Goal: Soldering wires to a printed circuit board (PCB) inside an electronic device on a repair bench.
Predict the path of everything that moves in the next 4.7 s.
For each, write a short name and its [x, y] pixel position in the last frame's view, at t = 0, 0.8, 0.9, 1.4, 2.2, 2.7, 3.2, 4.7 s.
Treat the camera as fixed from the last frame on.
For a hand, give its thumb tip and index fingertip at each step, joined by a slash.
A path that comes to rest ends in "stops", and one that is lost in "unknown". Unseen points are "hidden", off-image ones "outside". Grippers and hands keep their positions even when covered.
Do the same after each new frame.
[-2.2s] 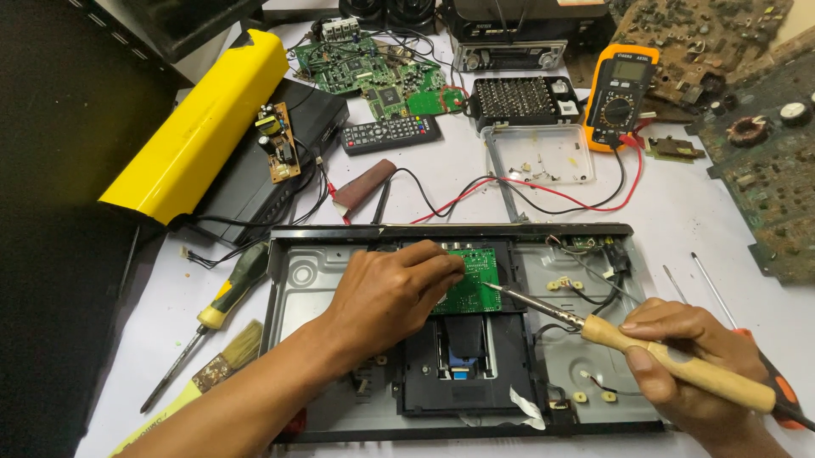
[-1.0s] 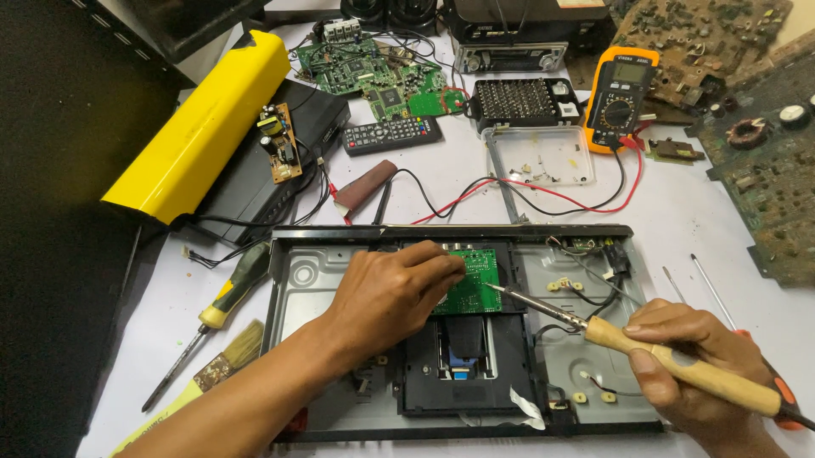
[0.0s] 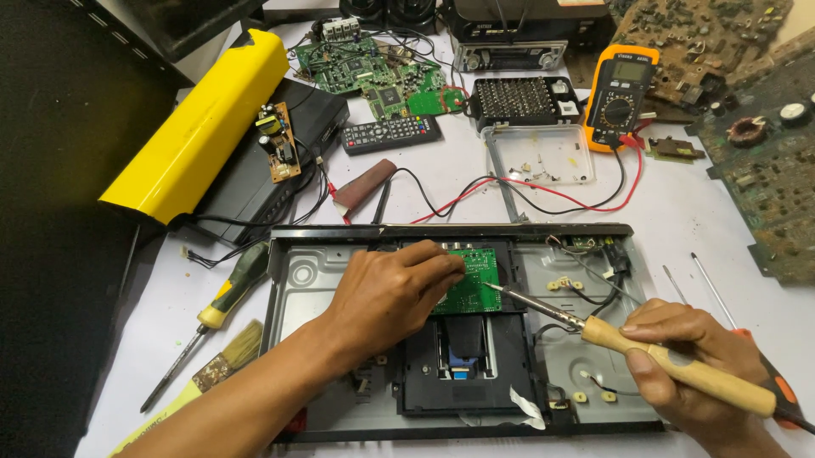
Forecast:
soldering iron with wooden handle: [629, 345] [629, 345] [629, 345] [638, 344] [652, 334] [659, 326] [644, 344] [597, 357]
left hand: [456, 274]/[460, 264] [457, 272]/[460, 264] [456, 274]/[460, 263] [457, 273]/[460, 264] [450, 253]/[452, 248] [433, 279]/[432, 270] [440, 289]/[443, 281] [421, 290]/[426, 286]
right hand: [632, 351]/[637, 334] [633, 351]/[638, 334] [631, 351]/[637, 334] [641, 348]/[649, 334] [667, 336]/[669, 323] [670, 327]/[681, 320] [652, 340]/[665, 338] [592, 357]/[607, 346]

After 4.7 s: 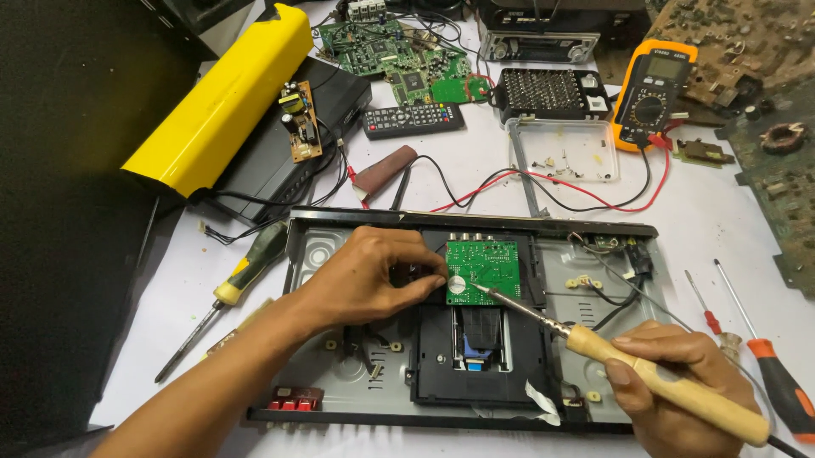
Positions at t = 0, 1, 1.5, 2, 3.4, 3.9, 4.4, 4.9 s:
soldering iron with wooden handle: [616, 359] [608, 364] [608, 364] [605, 371] [600, 382] [612, 377] [605, 377] [603, 377]
right hand: [611, 359]/[627, 348] [603, 363]/[618, 352] [603, 362]/[617, 357] [598, 370]/[614, 356] [593, 387]/[608, 366] [608, 376]/[618, 360] [600, 375]/[613, 362] [599, 381]/[608, 362]

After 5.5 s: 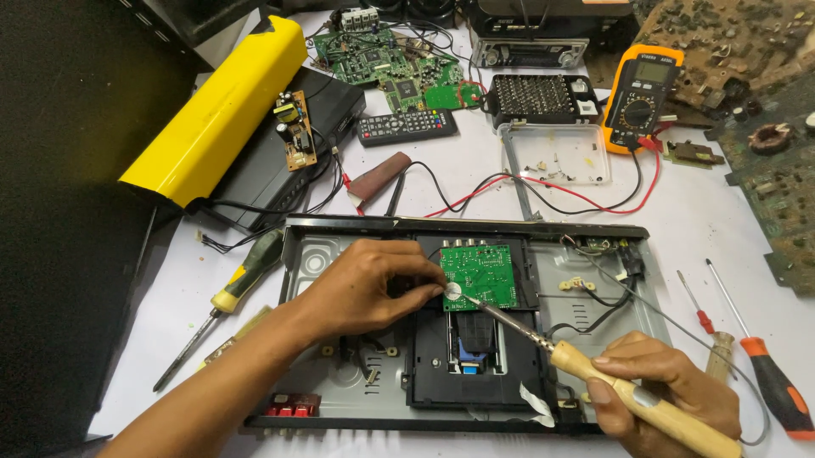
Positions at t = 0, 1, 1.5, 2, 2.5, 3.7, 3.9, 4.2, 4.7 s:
soldering iron with wooden handle: [596, 378] [593, 384] [594, 383] [592, 385] [593, 385] [594, 385] [593, 385] [602, 385] [702, 336]
left hand: [441, 291]/[446, 285] [442, 290]/[447, 284] [442, 291]/[450, 285] [443, 292]/[450, 286] [442, 293]/[451, 286] [442, 290]/[450, 284] [442, 291]/[449, 284] [442, 289]/[449, 284] [415, 244]/[415, 241]
right hand: [590, 381]/[602, 362] [590, 390]/[598, 368] [592, 382]/[596, 363] [591, 391]/[594, 369] [592, 385]/[599, 368] [592, 392]/[598, 370] [593, 384]/[597, 370] [602, 392]/[610, 370] [733, 347]/[727, 335]

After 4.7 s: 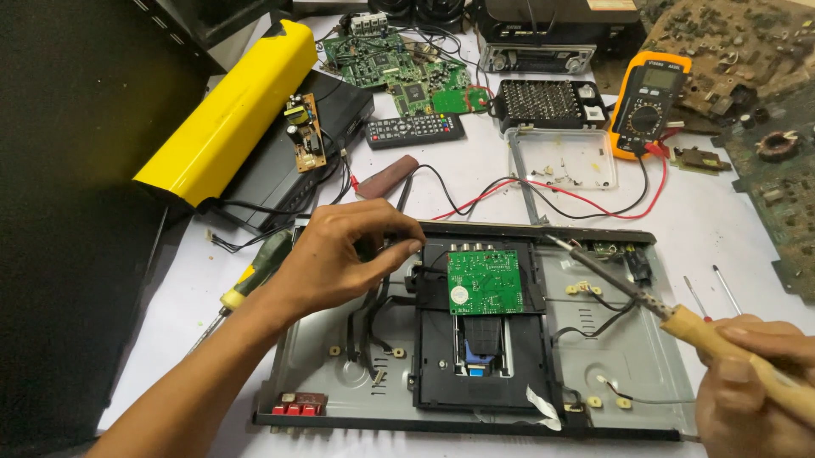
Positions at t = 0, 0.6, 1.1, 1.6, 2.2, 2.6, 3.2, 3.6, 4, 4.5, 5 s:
soldering iron with wooden handle: [707, 341] [674, 327] [598, 326] [598, 330] stops
left hand: [423, 245]/[422, 242] [431, 255]/[433, 249] [443, 262]/[445, 253] stops
right hand: [739, 352]/[732, 340] [673, 317]/[678, 314] [596, 327]/[611, 311] [598, 328]/[611, 316] [595, 333]/[610, 318] [593, 334]/[608, 321] [594, 333]/[609, 320] [594, 333]/[607, 321] [594, 338]/[604, 321] [592, 352]/[601, 322] [597, 357]/[595, 319]

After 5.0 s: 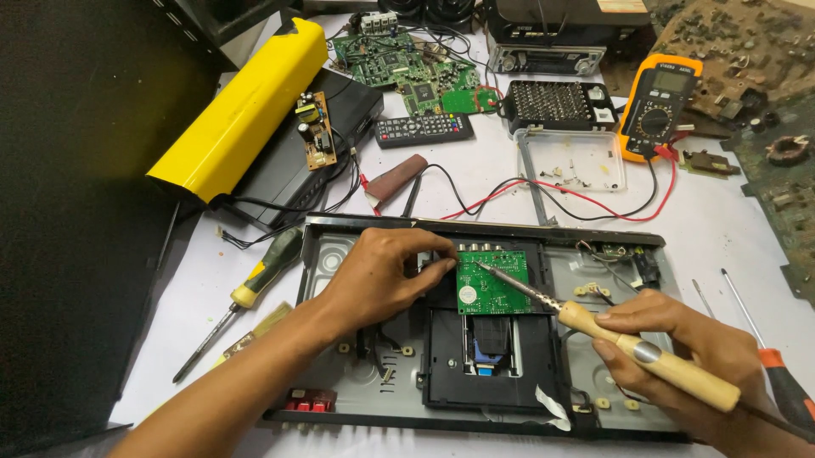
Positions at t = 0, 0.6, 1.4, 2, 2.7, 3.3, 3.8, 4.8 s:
soldering iron with wooden handle: [604, 336] [602, 337] [591, 358] [587, 358] [580, 365] stops
right hand: [606, 360]/[605, 321] [602, 363]/[594, 329] [593, 391]/[575, 345] [594, 392]/[577, 352] [578, 393]/[571, 362] [575, 392]/[569, 360] [581, 398]/[572, 362] [588, 403]/[571, 361]

